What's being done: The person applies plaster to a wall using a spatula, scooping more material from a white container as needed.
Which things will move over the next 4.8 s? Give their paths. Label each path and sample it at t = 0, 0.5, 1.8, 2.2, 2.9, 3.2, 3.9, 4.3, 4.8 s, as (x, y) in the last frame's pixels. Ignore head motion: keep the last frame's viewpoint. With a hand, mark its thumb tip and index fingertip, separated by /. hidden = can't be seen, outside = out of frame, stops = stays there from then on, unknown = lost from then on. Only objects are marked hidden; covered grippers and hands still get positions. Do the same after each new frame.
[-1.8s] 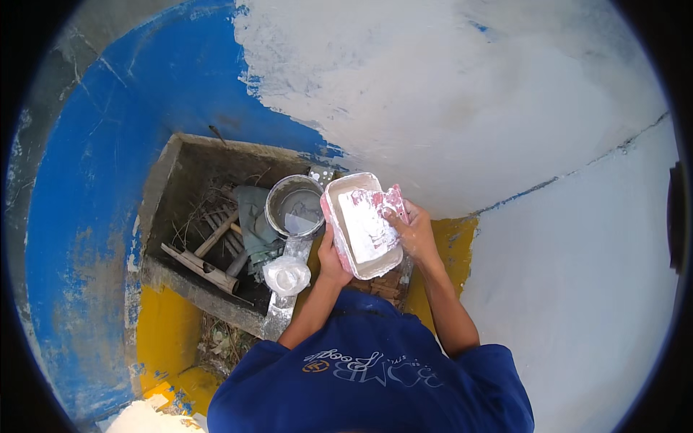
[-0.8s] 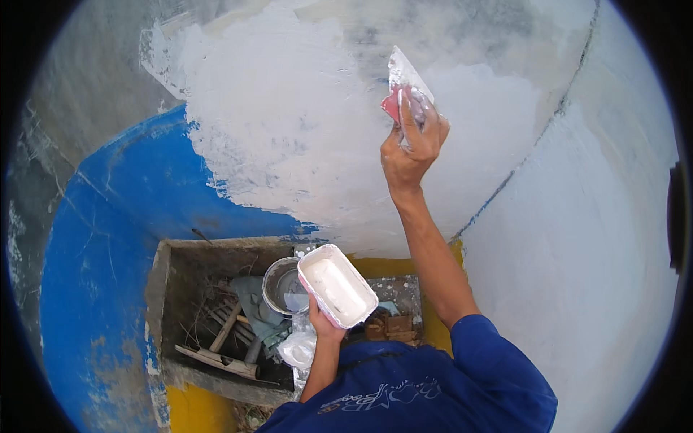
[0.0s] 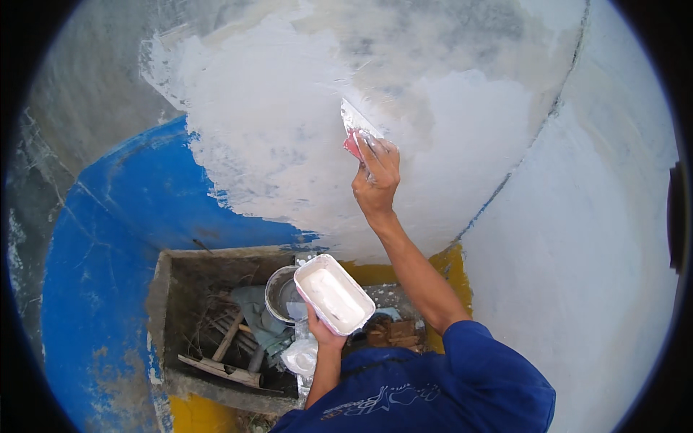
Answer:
white rectangular plaster container: hidden hidden (323, 297) (310, 301) hidden hidden hidden hidden (313, 297)
red plaster-covered spatula: (362, 134) (363, 141) (453, 123) (389, 111) (391, 109) (357, 110) (419, 116) (384, 111) (449, 139)
right hand: (365, 161)/(356, 137) (375, 167)/(364, 142) (438, 134)/(455, 113) (367, 143)/(368, 106) (379, 135)/(393, 102) (350, 148)/(348, 106) (401, 138)/(423, 108) (371, 146)/(385, 104) (435, 160)/(449, 132)

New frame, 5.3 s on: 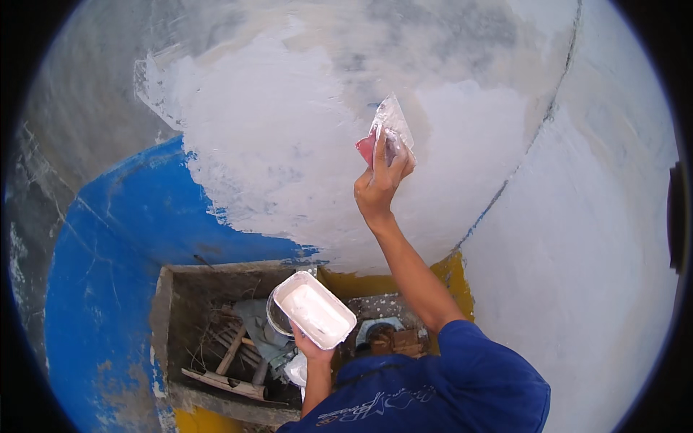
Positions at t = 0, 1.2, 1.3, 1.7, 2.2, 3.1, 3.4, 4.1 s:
red plaster-covered spatula: (387, 134) (435, 116) (392, 123) (369, 127) (484, 113) (348, 173) (439, 137) (331, 163)
right hand: (376, 166)/(380, 129) (422, 139)/(436, 105) (388, 157)/(391, 119) (360, 159)/(350, 124) (469, 128)/(484, 104) (353, 202)/(336, 177) (427, 160)/(434, 132) (337, 195)/(315, 166)

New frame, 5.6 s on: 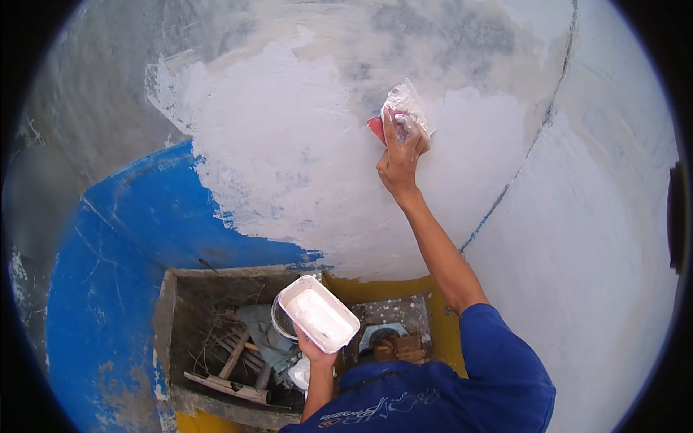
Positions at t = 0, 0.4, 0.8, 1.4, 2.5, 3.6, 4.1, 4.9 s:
red plaster-covered spatula: (401, 116) (371, 169) (391, 144) (381, 164) (398, 143) (419, 117) (377, 134) (335, 157)
right hand: (390, 153)/(379, 121) (383, 198)/(372, 168) (398, 174)/(387, 143) (382, 193)/(373, 167) (387, 179)/(372, 152) (413, 154)/(405, 125) (365, 175)/(347, 145) (348, 185)/(323, 161)

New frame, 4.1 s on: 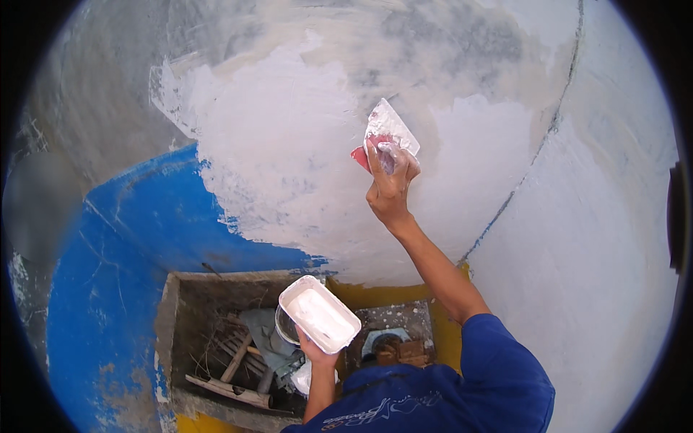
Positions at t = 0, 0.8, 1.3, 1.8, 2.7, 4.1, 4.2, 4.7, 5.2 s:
red plaster-covered spatula: (387, 140) (345, 162) (437, 92) (418, 132) (411, 168) (381, 179) (392, 179) (384, 175) (379, 169)
right hand: (374, 181)/(357, 151) (357, 190)/(333, 167) (429, 127)/(419, 95) (403, 172)/(388, 144) (405, 197)/(400, 173) (386, 204)/(378, 181) (391, 209)/(384, 186) (397, 200)/(385, 178) (393, 194)/(373, 175)

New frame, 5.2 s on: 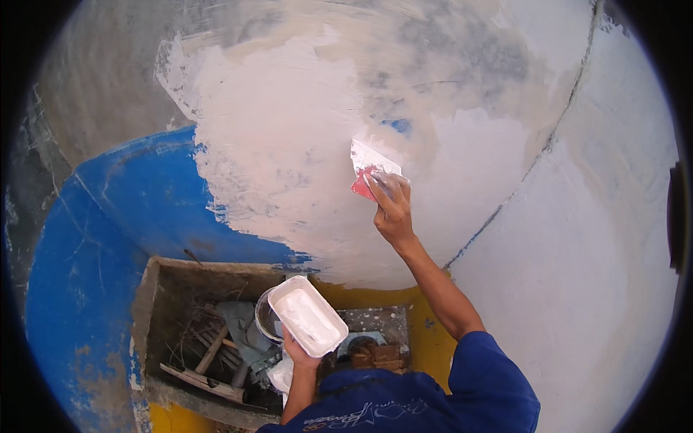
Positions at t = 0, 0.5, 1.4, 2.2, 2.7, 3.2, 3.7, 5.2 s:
red plaster-covered spatula: (374, 171) (357, 193) (445, 108) (372, 179) (411, 124) (395, 91) (412, 75) (381, 100)
right hand: (384, 197)/(368, 176) (364, 221)/(348, 203) (446, 141)/(440, 114) (388, 203)/(368, 186) (422, 155)/(406, 134) (401, 126)/(385, 97) (422, 109)/(404, 83) (397, 129)/(379, 105)

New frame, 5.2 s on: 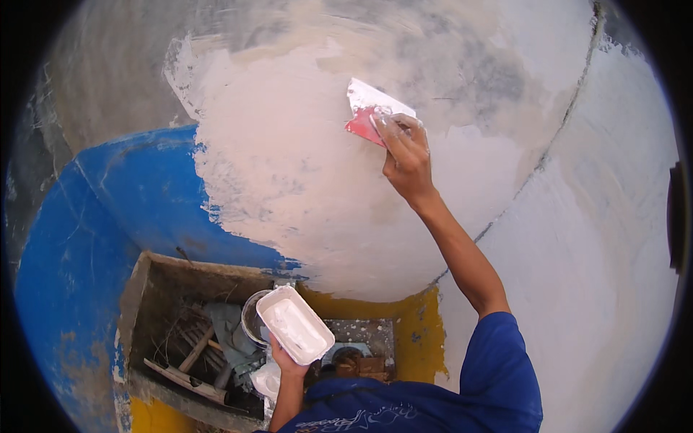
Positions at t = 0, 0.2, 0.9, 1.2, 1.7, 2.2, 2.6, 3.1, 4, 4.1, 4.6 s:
red plaster-covered spatula: (377, 113) (425, 92) (372, 138) (399, 143) (344, 182) (337, 182) (354, 194) (374, 190) (436, 127) (396, 150) (370, 164)
right hand: (391, 142)/(374, 117) (434, 128)/(429, 99) (366, 169)/(356, 144) (400, 178)/(395, 153) (356, 209)/(336, 190) (354, 206)/(334, 186) (368, 215)/(350, 200) (382, 215)/(366, 200) (433, 161)/(431, 136) (401, 181)/(387, 160) (383, 188)/(361, 178)

